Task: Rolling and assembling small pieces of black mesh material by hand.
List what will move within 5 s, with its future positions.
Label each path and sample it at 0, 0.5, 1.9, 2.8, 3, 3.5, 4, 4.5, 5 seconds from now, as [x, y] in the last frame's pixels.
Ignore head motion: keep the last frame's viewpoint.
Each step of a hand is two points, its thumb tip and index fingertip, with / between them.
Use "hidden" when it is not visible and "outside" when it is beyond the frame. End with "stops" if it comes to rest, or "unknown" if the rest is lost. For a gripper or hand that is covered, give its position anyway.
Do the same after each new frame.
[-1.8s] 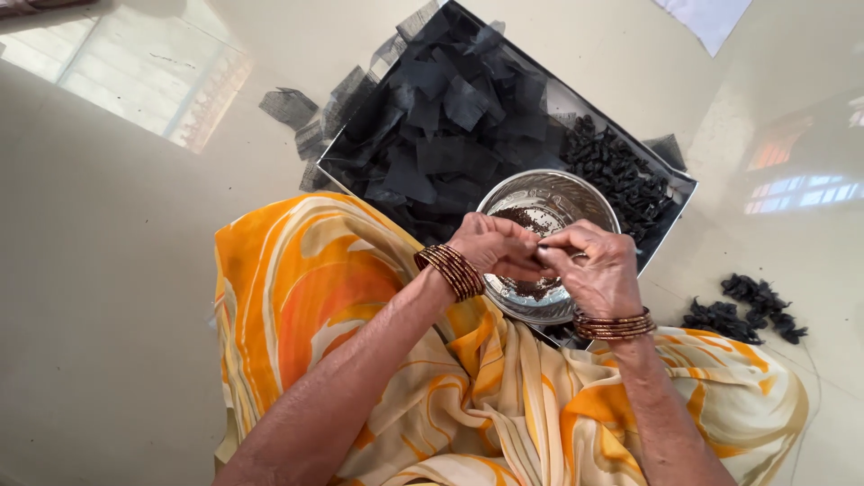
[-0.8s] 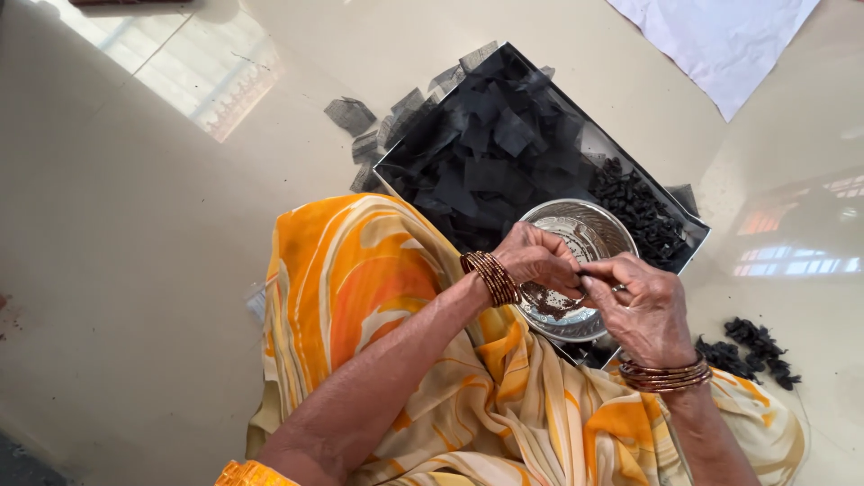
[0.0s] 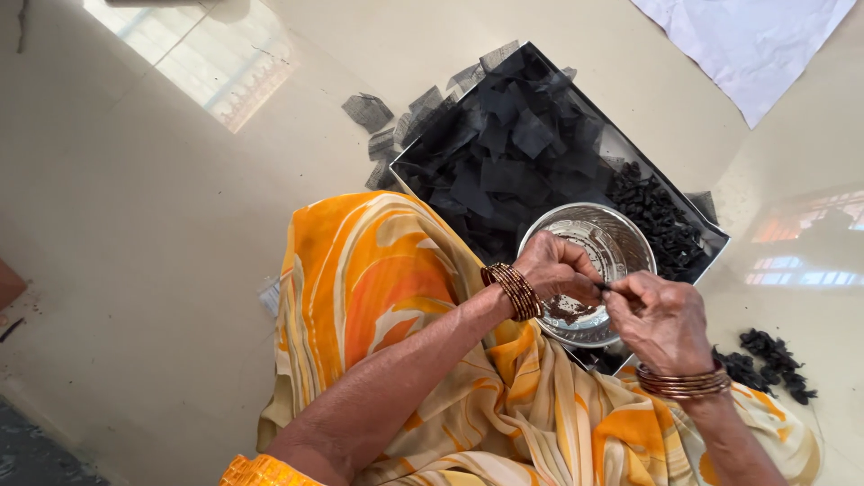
small black mesh bundle: [602, 286] [601, 280] [600, 299] [607, 295] [605, 297] [607, 318] [608, 324] [603, 319] [609, 317]
left hand: [595, 287]/[594, 282] [590, 274]/[592, 273] [593, 299]/[599, 297] [602, 292]/[596, 297] [599, 291]/[596, 291] [595, 313]/[602, 308] [595, 321]/[602, 316] [597, 322]/[595, 317] [600, 311]/[601, 308]
right hand: [606, 295]/[608, 292] [606, 310]/[610, 277] [605, 314]/[604, 290] [616, 296]/[614, 297] [605, 319]/[607, 283] [620, 333]/[610, 297] [621, 341]/[612, 318] [613, 326]/[609, 313] [611, 318]/[617, 318]

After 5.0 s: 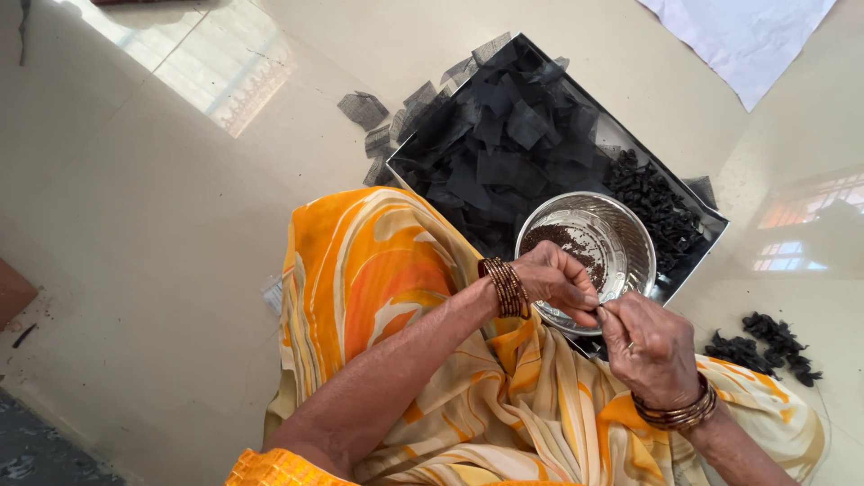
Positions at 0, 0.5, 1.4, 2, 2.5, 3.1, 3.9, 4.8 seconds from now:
left hand: [589, 305]/[591, 302] [592, 305]/[591, 302] [584, 320]/[587, 316] [584, 310]/[580, 304] [587, 324]/[592, 319] [590, 307]/[585, 310] [587, 325]/[591, 320] [590, 315]/[589, 319]
right hand: [601, 312]/[607, 312] [608, 309]/[615, 315] [604, 328]/[603, 321] [595, 328]/[592, 303] [602, 330]/[600, 340] [617, 305]/[607, 324] [601, 326]/[605, 319] [620, 340]/[598, 304]

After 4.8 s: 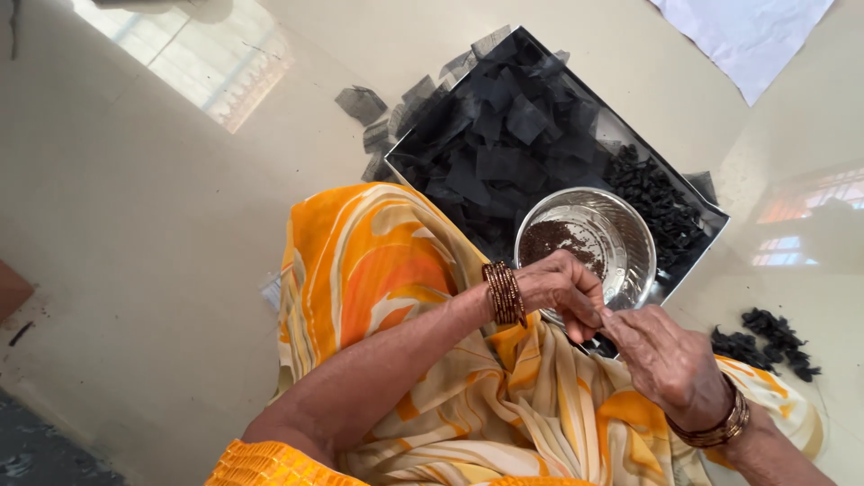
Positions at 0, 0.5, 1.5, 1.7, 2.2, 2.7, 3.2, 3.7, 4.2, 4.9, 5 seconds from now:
small black mesh bundle: [601, 316] [591, 321] [603, 322] [601, 312] [599, 331] [584, 310] [587, 269] hidden hidden hidden hidden
square of black mesh: hidden hidden hidden hidden hidden hidden hidden hidden hidden [532, 177] [536, 203]
left hand: [595, 317]/[593, 321] [584, 326]/[581, 326] [597, 324]/[598, 322] [593, 308]/[589, 313] [591, 336]/[593, 337] [574, 318]/[578, 316] [569, 282]/[579, 265] [525, 271]/[534, 261] [520, 276]/[525, 277] [536, 271]/[528, 257] [534, 257]/[524, 242]
right hand: [625, 343]/[604, 307] [600, 324]/[598, 331] [615, 322]/[609, 334] [613, 316]/[603, 324] [629, 356]/[605, 324] [591, 313]/[590, 321] [599, 265]/[596, 275] [646, 181]/[650, 196] [600, 191]/[596, 187] [548, 178]/[545, 179] [552, 191]/[550, 190]

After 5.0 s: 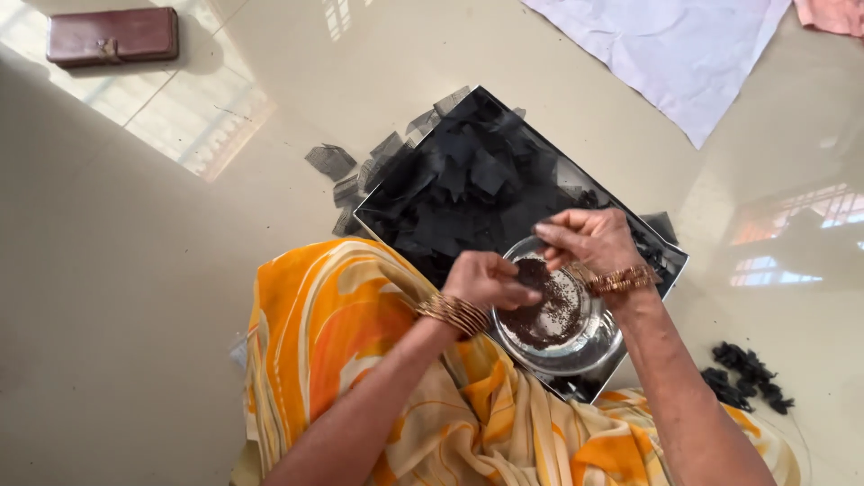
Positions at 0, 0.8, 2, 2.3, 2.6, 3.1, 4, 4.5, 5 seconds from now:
square of black mesh: [528, 243] [529, 274] [525, 276] [534, 284] [533, 281] [534, 285] [535, 284] [540, 290] [539, 294]
left hand: [529, 295]/[518, 280] [518, 269]/[523, 259] [522, 272]/[525, 260] [533, 272]/[527, 270] [535, 286]/[539, 280] [530, 293]/[542, 282] [528, 287]/[533, 276] [529, 290]/[534, 279] [519, 287]/[523, 279]
right hand: [542, 231]/[541, 230] [522, 297]/[524, 301] [515, 300]/[506, 289] [537, 307]/[541, 298] [551, 291]/[545, 285] [575, 295]/[563, 276] [563, 288]/[553, 278] [561, 291]/[555, 290] [558, 294]/[553, 288]

